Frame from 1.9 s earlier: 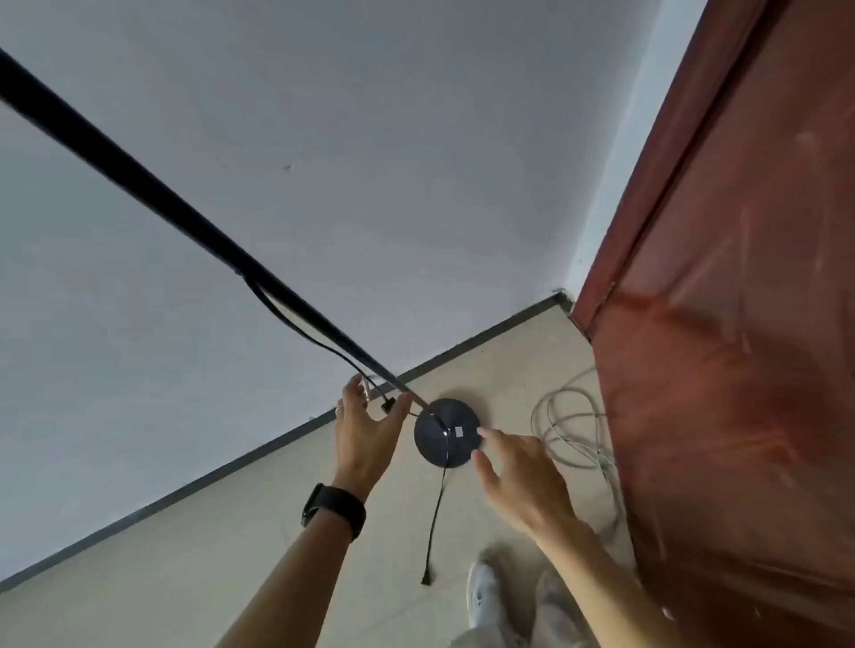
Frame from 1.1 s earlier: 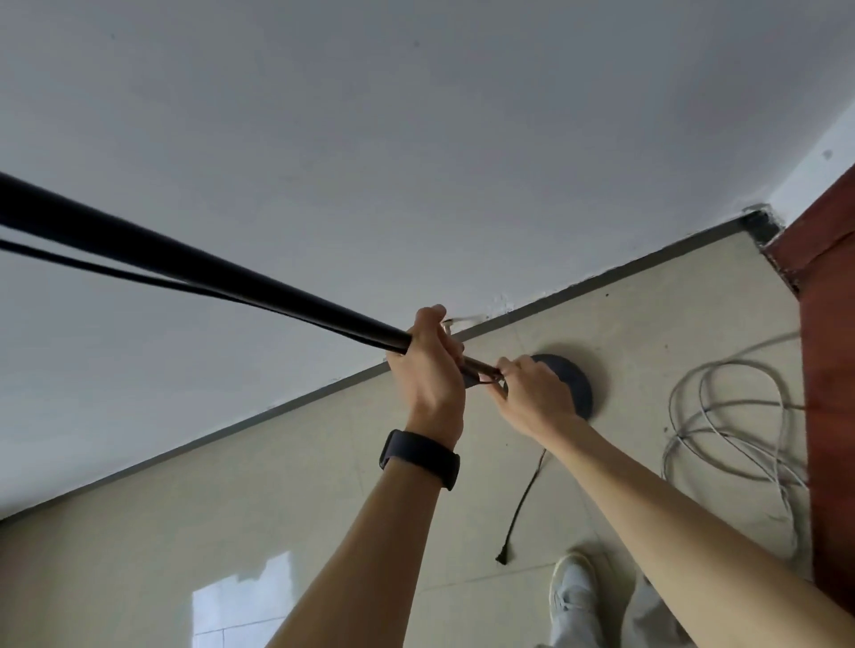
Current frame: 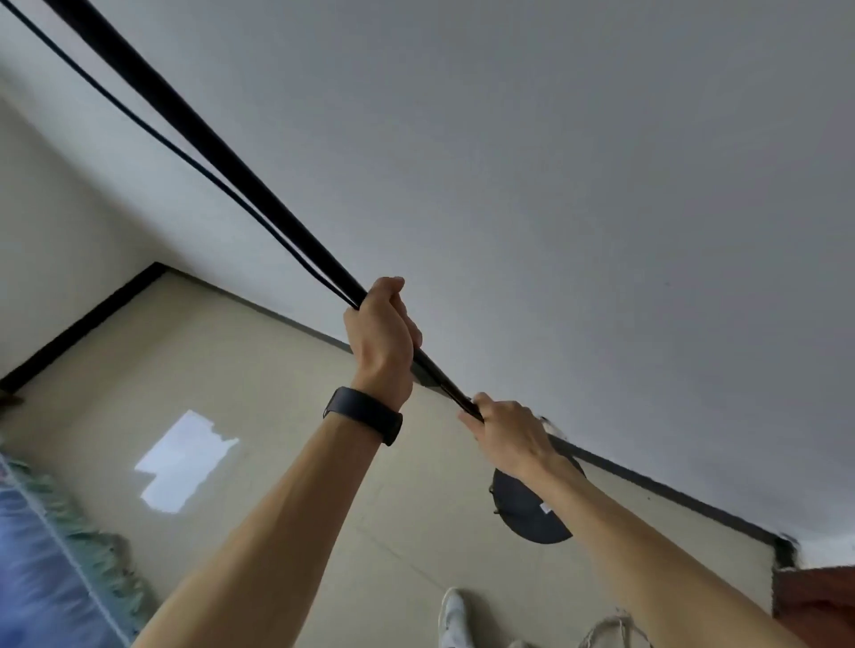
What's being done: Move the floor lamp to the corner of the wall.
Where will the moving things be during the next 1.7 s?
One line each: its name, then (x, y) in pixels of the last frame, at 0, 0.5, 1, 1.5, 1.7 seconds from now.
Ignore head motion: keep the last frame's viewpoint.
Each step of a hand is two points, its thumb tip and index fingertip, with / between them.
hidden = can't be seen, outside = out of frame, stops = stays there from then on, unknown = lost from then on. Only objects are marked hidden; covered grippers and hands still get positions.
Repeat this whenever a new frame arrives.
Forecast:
black floor lamp: (358, 297) (47, 314) outside outside outside
black power cord with plug: (454, 395) (309, 379) (208, 334) (161, 294) (149, 275)
left hand: (402, 289)/(387, 321) (118, 294)/(88, 335) outside outside outside
right hand: (462, 407)/(475, 410) (290, 397)/(314, 394) (161, 333)/(187, 334) (111, 275)/(136, 279) (102, 250)/(125, 253)

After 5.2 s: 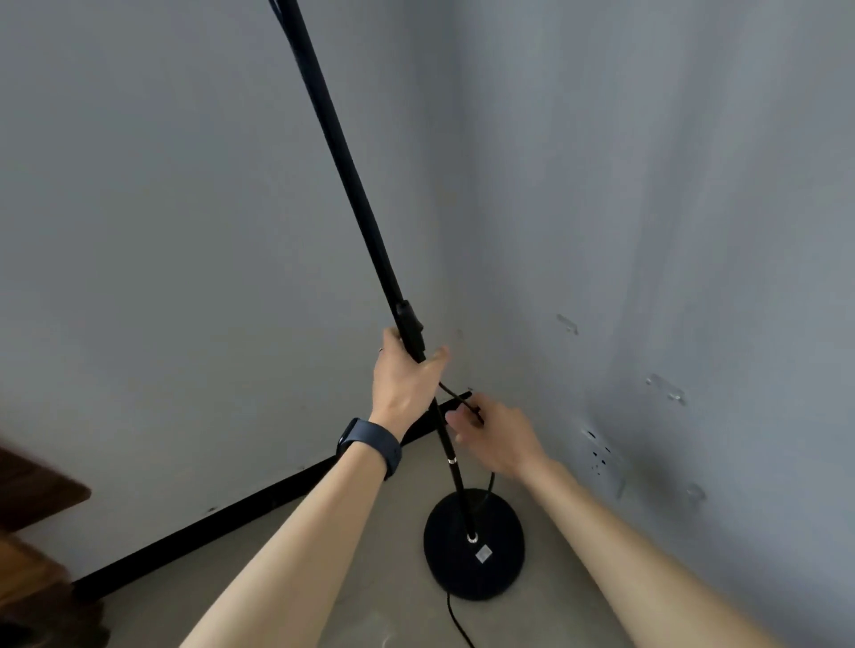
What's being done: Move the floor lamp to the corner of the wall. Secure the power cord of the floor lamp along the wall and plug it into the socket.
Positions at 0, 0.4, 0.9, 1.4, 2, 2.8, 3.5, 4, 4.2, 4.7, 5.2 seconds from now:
black floor lamp: (394, 297) (400, 335) stops
black power cord with plug: (470, 408) (556, 541) (561, 400) (567, 324) (587, 367) (656, 391) (690, 439) (677, 492) (699, 490) (687, 476) (689, 433)
left hand: (442, 345)/(421, 336) (473, 380)/(453, 423) (532, 370)/(535, 374) (544, 315)/(543, 320) (557, 331)/(556, 334) (621, 361)/(624, 379) (622, 360)/(634, 382) (677, 457)/(673, 454) (689, 455)/(686, 454) (682, 450)/(678, 447) (607, 496)/(608, 485)
right hand: (452, 409)/(459, 423) (544, 492)/(547, 508) (581, 418)/(579, 421) (596, 323)/(593, 322) (585, 398)/(589, 376) (706, 397)/(711, 404) (689, 548)/(670, 557) (683, 554)/(661, 568) (725, 579)/(711, 608) (712, 552)/(687, 569) (667, 513)/(649, 519)

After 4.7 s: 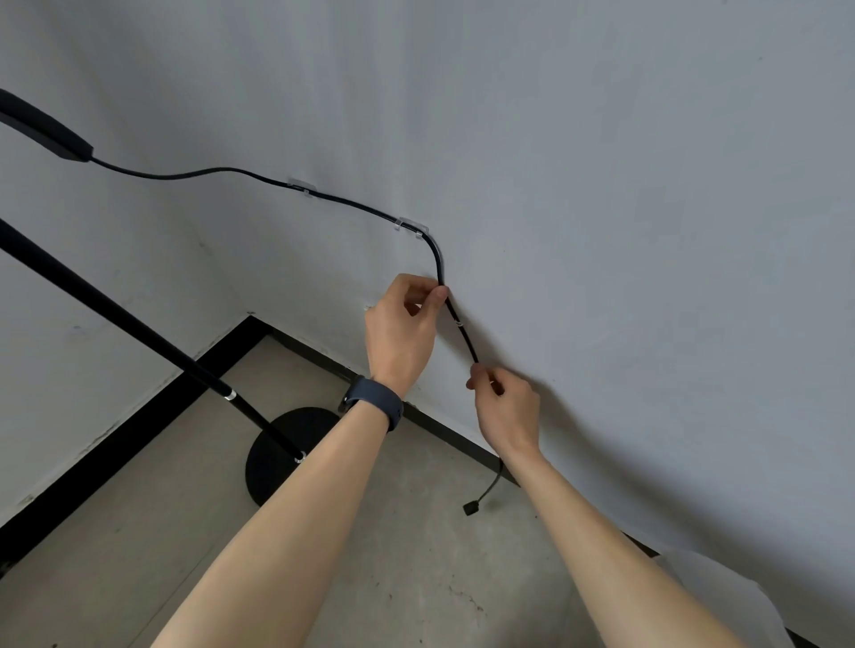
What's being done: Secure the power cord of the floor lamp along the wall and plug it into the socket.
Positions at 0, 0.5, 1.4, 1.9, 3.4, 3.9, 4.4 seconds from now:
black power cord with plug: (452, 310) (448, 273) (465, 354) (473, 364) (486, 351) stops
left hand: (441, 286)/(438, 285) (400, 359)/(399, 349) (416, 418)/(410, 425) (385, 427)/(383, 439) (377, 380)/(368, 372) (390, 377)/(380, 371) (393, 378)/(384, 366)
right hand: (481, 365)/(468, 387) (446, 350)/(434, 362) (408, 411)/(417, 410) (433, 407)/(430, 407) (465, 415)/(467, 414) (481, 423)/(484, 426) (487, 427)/(492, 430)

